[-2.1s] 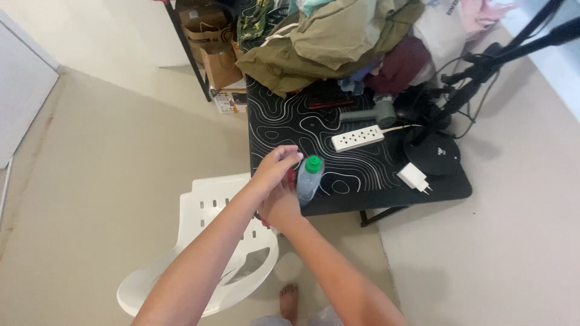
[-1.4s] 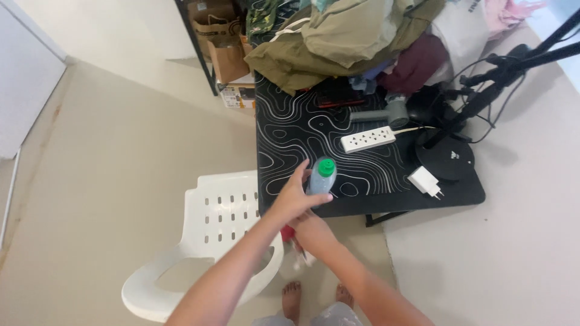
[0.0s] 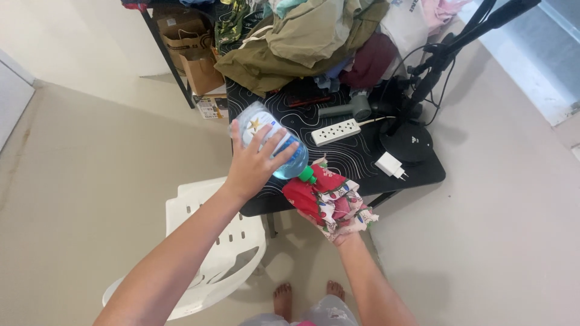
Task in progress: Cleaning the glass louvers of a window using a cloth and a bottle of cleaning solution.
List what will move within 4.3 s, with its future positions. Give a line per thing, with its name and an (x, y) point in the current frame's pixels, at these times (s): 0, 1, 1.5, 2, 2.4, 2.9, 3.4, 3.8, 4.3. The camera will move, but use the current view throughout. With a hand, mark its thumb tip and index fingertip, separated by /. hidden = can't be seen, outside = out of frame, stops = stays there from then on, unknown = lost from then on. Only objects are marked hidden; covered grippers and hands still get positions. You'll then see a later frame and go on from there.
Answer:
clear bottle with green cap: (274, 145) (285, 137) (311, 165) (476, 199) outside outside outside outside (557, 190)
red patterned cloth: (330, 199) (333, 195) (372, 207) (543, 282) outside outside outside outside outside
left hand: (277, 155)/(295, 144) (288, 148)/(305, 140) (316, 182)/(330, 151) (461, 218)/(491, 183) outside outside outside outside (567, 206)/(562, 163)
right hand: (337, 181)/(311, 175) (344, 176)/(319, 169) (374, 190)/(354, 180) (575, 293)/(548, 257) outside outside outside outside outside

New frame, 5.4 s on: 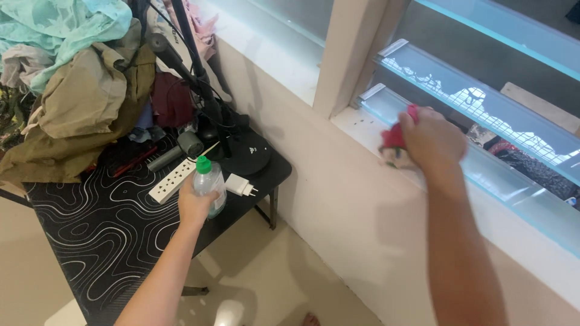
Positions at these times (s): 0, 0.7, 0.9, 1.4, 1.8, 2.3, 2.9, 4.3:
red patterned cloth: (399, 140) (385, 128) (373, 115) (420, 153) (372, 104) (367, 110) (534, 217) (505, 199)
left hand: (218, 194)/(197, 171) (229, 152)/(212, 130) (293, 157)/(289, 139) (351, 140)/(341, 117) (351, 120)/(346, 114) (362, 96)/(358, 114) (384, 103)/(377, 124) (382, 97)/(377, 124)
right hand: (406, 112)/(421, 116) (396, 115)/(398, 115) (374, 92)/(380, 92) (421, 134)/(424, 131) (377, 96)/(374, 93) (375, 106)/(374, 104) (547, 184)/(556, 189) (509, 181)/(513, 185)

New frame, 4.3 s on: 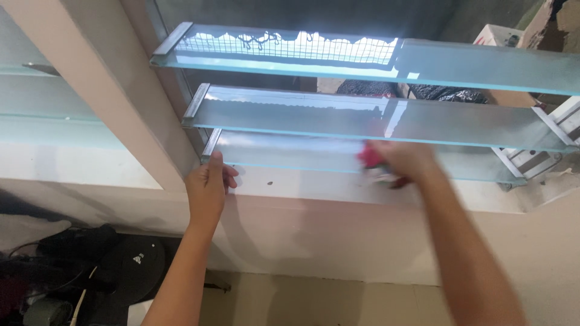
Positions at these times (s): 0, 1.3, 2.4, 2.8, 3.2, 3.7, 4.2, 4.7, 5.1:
red patterned cloth: (381, 163) (418, 177) (234, 162) (363, 174) (320, 181) (317, 182) (286, 179) (258, 174) (238, 165)
left hand: (217, 152)/(234, 176) (197, 154)/(225, 182) (184, 156)/(216, 172) (187, 154)/(222, 179) (188, 154)/(222, 178) (187, 152)/(221, 179) (188, 154)/(222, 180) (185, 157)/(217, 182) (186, 156)/(213, 180)
right hand: (374, 148)/(378, 147) (409, 147)/(417, 150) (222, 140)/(227, 134) (351, 159)/(352, 152) (298, 158)/(291, 148) (292, 163)/(286, 149) (252, 168)/(239, 148) (231, 158)/(221, 146) (214, 149)/(215, 136)

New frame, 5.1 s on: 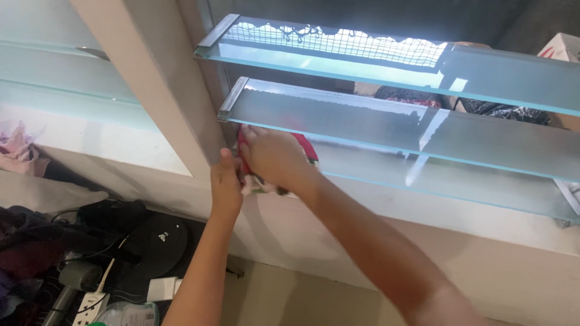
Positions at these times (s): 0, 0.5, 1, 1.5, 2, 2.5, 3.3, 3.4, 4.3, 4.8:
red patterned cloth: (270, 163) (291, 174) (322, 182) (293, 177) (263, 166) (278, 165) (360, 179) (422, 189) (516, 206) (512, 203)
left hand: (222, 151)/(245, 177) (217, 152)/(240, 181) (222, 152)/(242, 182) (215, 151)/(237, 179) (207, 154)/(231, 180) (210, 154)/(235, 182) (306, 167)/(324, 193) (316, 165)/(331, 193) (339, 174)/(343, 191) (340, 172)/(344, 189)
right hand: (249, 147)/(250, 134) (273, 152)/(265, 138) (300, 164)/(289, 147) (268, 160)/(257, 143) (251, 151)/(249, 140) (260, 148)/(260, 138) (339, 160)/(339, 154) (403, 205)/(401, 194) (502, 181)/(502, 184) (508, 168)/(509, 175)

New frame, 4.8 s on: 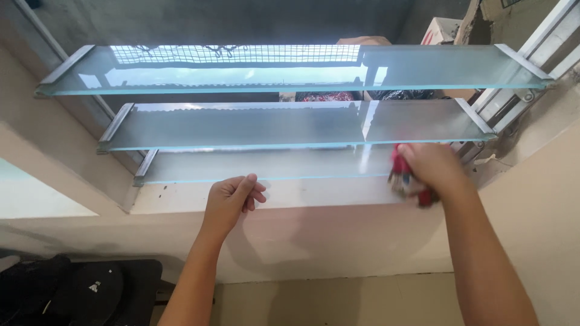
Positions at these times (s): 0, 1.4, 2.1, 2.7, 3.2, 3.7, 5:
red patterned cloth: (413, 176) (316, 191) (389, 185) (377, 191) (279, 185) (241, 186) (186, 189)
left hand: (252, 175)/(261, 191) (249, 175)/(259, 190) (246, 176)/(257, 191) (249, 176)/(259, 190) (237, 179)/(246, 196) (125, 187)/(148, 196) (110, 191)/(137, 199)
right hand: (404, 145)/(408, 151) (289, 182)/(290, 170) (376, 164)/(378, 159) (351, 167)/(353, 166) (257, 191)/(259, 165) (223, 194)/(218, 176) (156, 169)/(164, 157)

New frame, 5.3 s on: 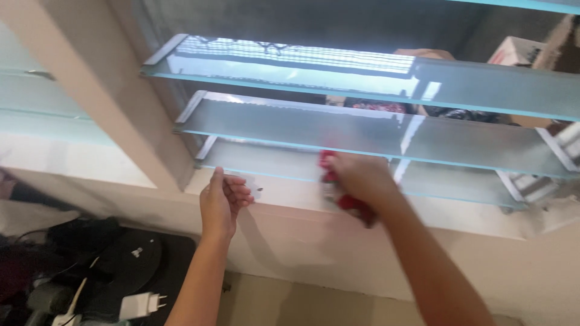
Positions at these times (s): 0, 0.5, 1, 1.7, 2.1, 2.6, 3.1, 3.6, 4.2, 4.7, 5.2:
red patterned cloth: (346, 188) (474, 205) (459, 196) (233, 167) (234, 166) (219, 182) (245, 170) (382, 185) (469, 214) (297, 179) (284, 219)
left hand: (215, 168)/(239, 182) (285, 173)/(299, 189) (281, 186)/(293, 193) (224, 196)/(238, 201) (224, 202)/(238, 205) (204, 209)/(220, 212) (209, 206)/(224, 209) (264, 195)/(277, 201) (279, 190)/(290, 197) (254, 196)/(266, 201) (203, 200)/(217, 198)
right hand: (332, 165)/(336, 167) (464, 173)/(464, 176) (444, 145)/(445, 148) (214, 156)/(220, 143) (226, 161)/(223, 147) (207, 191)/(189, 167) (239, 169)/(227, 148) (377, 182)/(367, 167) (453, 186)/(457, 165) (252, 160)/(262, 156) (280, 216)/(257, 178)

